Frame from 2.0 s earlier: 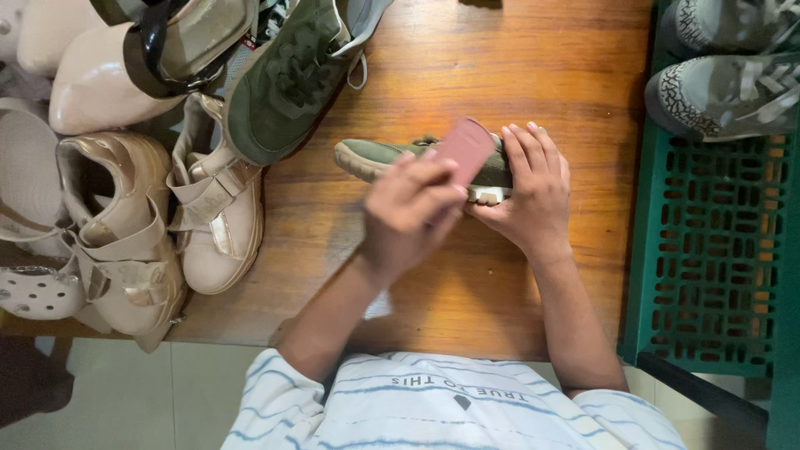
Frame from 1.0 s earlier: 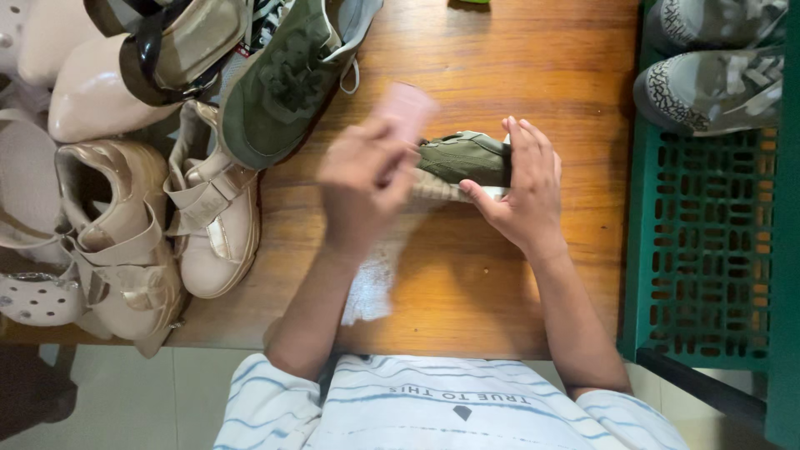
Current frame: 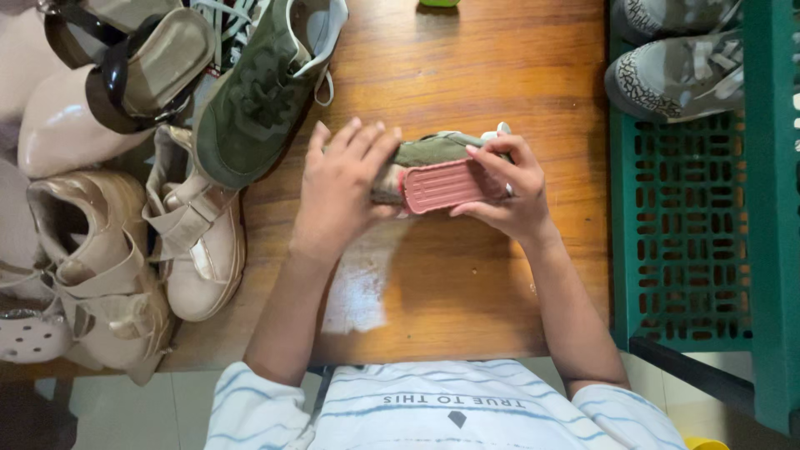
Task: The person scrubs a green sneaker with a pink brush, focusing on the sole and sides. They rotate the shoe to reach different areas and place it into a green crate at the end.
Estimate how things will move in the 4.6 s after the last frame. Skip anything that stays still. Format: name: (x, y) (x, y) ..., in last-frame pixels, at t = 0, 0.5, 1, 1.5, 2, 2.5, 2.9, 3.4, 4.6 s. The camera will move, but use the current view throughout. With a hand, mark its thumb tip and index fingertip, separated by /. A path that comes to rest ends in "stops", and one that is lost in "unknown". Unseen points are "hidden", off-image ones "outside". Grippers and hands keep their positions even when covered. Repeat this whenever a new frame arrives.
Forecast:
olive green sneaker with tan and white sole: (425, 160) (410, 156) (403, 158) stops
pink scrub brush with red bristles: (450, 185) (441, 161) (428, 160) (453, 143) (502, 123) (512, 127) (493, 129) (464, 138) (452, 147)
left hand: (396, 211)/(390, 130) (411, 198)/(385, 151) (402, 196)/(384, 147) (401, 204)/(388, 166) (393, 196)/(380, 169) (395, 200)/(383, 176) (386, 203)/(381, 174) (386, 199)/(380, 176) (381, 194)/(375, 183)
right hand: (453, 217)/(470, 154) (447, 186)/(477, 143) (438, 186)/(461, 139) (469, 178)/(476, 129) (489, 162)/(501, 123) (495, 155)/(509, 125) (477, 167)/(489, 129) (461, 173)/(470, 137) (463, 184)/(467, 147)

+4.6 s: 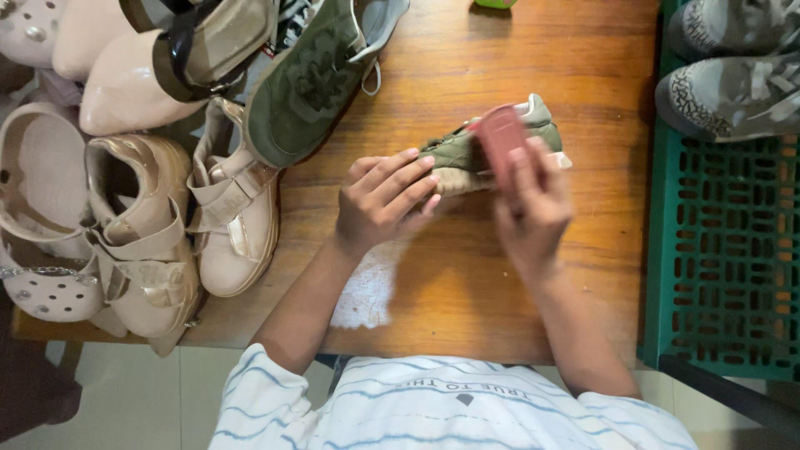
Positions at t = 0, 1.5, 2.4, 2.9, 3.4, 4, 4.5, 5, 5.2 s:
pink scrub brush with red bristles: (505, 151) (543, 141) (512, 153) (480, 175) (509, 152) (498, 159) (496, 156) (561, 141) (495, 162)
right hand: (511, 189)/(522, 152) (524, 173)/(541, 139) (509, 185)/(525, 152) (497, 192)/(505, 165) (509, 187)/(515, 157) (509, 182)/(516, 157) (504, 180)/(506, 158) (531, 167)/(544, 143) (507, 183)/(514, 164)

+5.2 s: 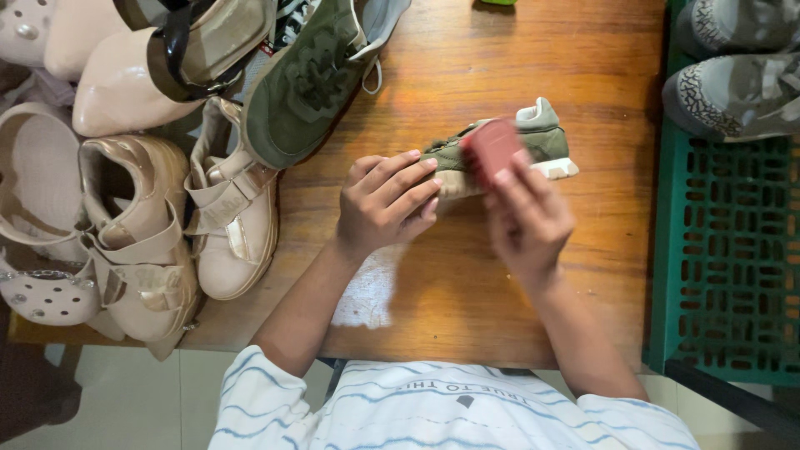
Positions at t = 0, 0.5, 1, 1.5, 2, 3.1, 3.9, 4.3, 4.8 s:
pink scrub brush with red bristles: (500, 161) (509, 151) (538, 142) (547, 140) (493, 164) (533, 142) (538, 140) (542, 141) (495, 167)
right hand: (511, 183)/(519, 164) (510, 182)/(515, 161) (521, 181)/(525, 157) (525, 169)/(539, 150) (505, 184)/(513, 168) (525, 174)/(533, 159) (526, 173)/(536, 156) (529, 171)/(539, 155) (509, 191)/(514, 178)

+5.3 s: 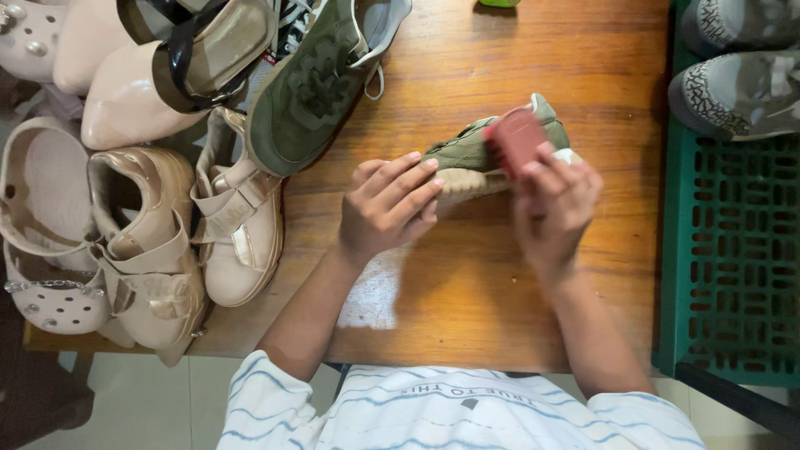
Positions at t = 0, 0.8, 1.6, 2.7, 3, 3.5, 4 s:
pink scrub brush with red bristles: (521, 150) (532, 139) (530, 143) (501, 154) (507, 153) (502, 156) (553, 135)
right hand: (517, 186)/(525, 170) (523, 175)/(536, 157) (521, 177)/(529, 164) (508, 189)/(511, 171) (512, 186)/(516, 167) (508, 185)/(513, 168) (529, 174)/(534, 158)

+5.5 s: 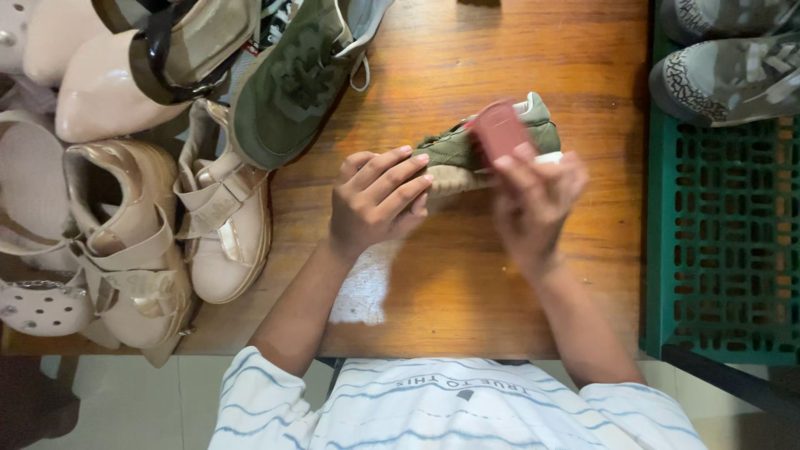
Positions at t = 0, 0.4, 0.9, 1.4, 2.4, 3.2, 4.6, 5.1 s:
pink scrub brush with red bristles: (504, 144) (488, 152) (546, 129) (520, 136) (507, 141) (528, 136) (500, 140) (493, 148)
right hand: (504, 178)/(508, 160) (494, 184)/(494, 170) (517, 168)/(522, 156) (513, 174)/(516, 157) (503, 179)/(508, 165) (514, 179)/(518, 161) (506, 175)/(508, 158) (502, 183)/(501, 165)

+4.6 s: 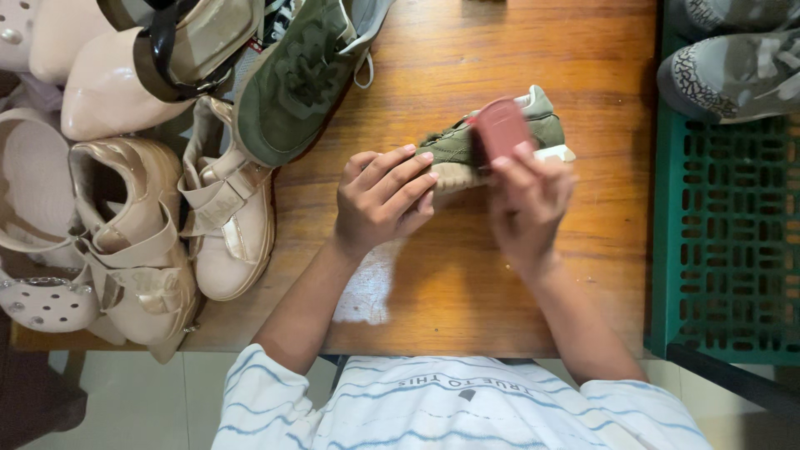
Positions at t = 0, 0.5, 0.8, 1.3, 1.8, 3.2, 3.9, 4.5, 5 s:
pink scrub brush with red bristles: (505, 140) (498, 147) (505, 142) (486, 154) (515, 135) (519, 133) (540, 113) (495, 132) (438, 143)
left hand: (428, 186)/(432, 177) (429, 188)/(432, 177) (431, 187)/(432, 178) (429, 187)/(431, 177) (428, 186)/(430, 176) (440, 186)/(435, 172) (444, 186)/(438, 174) (428, 158)/(408, 150) (424, 146)/(413, 85)
right hand: (510, 175)/(513, 157) (506, 183)/(506, 164) (509, 177)/(512, 158) (493, 186)/(495, 170) (514, 177)/(516, 158) (513, 172)/(518, 155) (525, 144)/(527, 128) (501, 163)/(525, 121) (459, 172)/(444, 119)

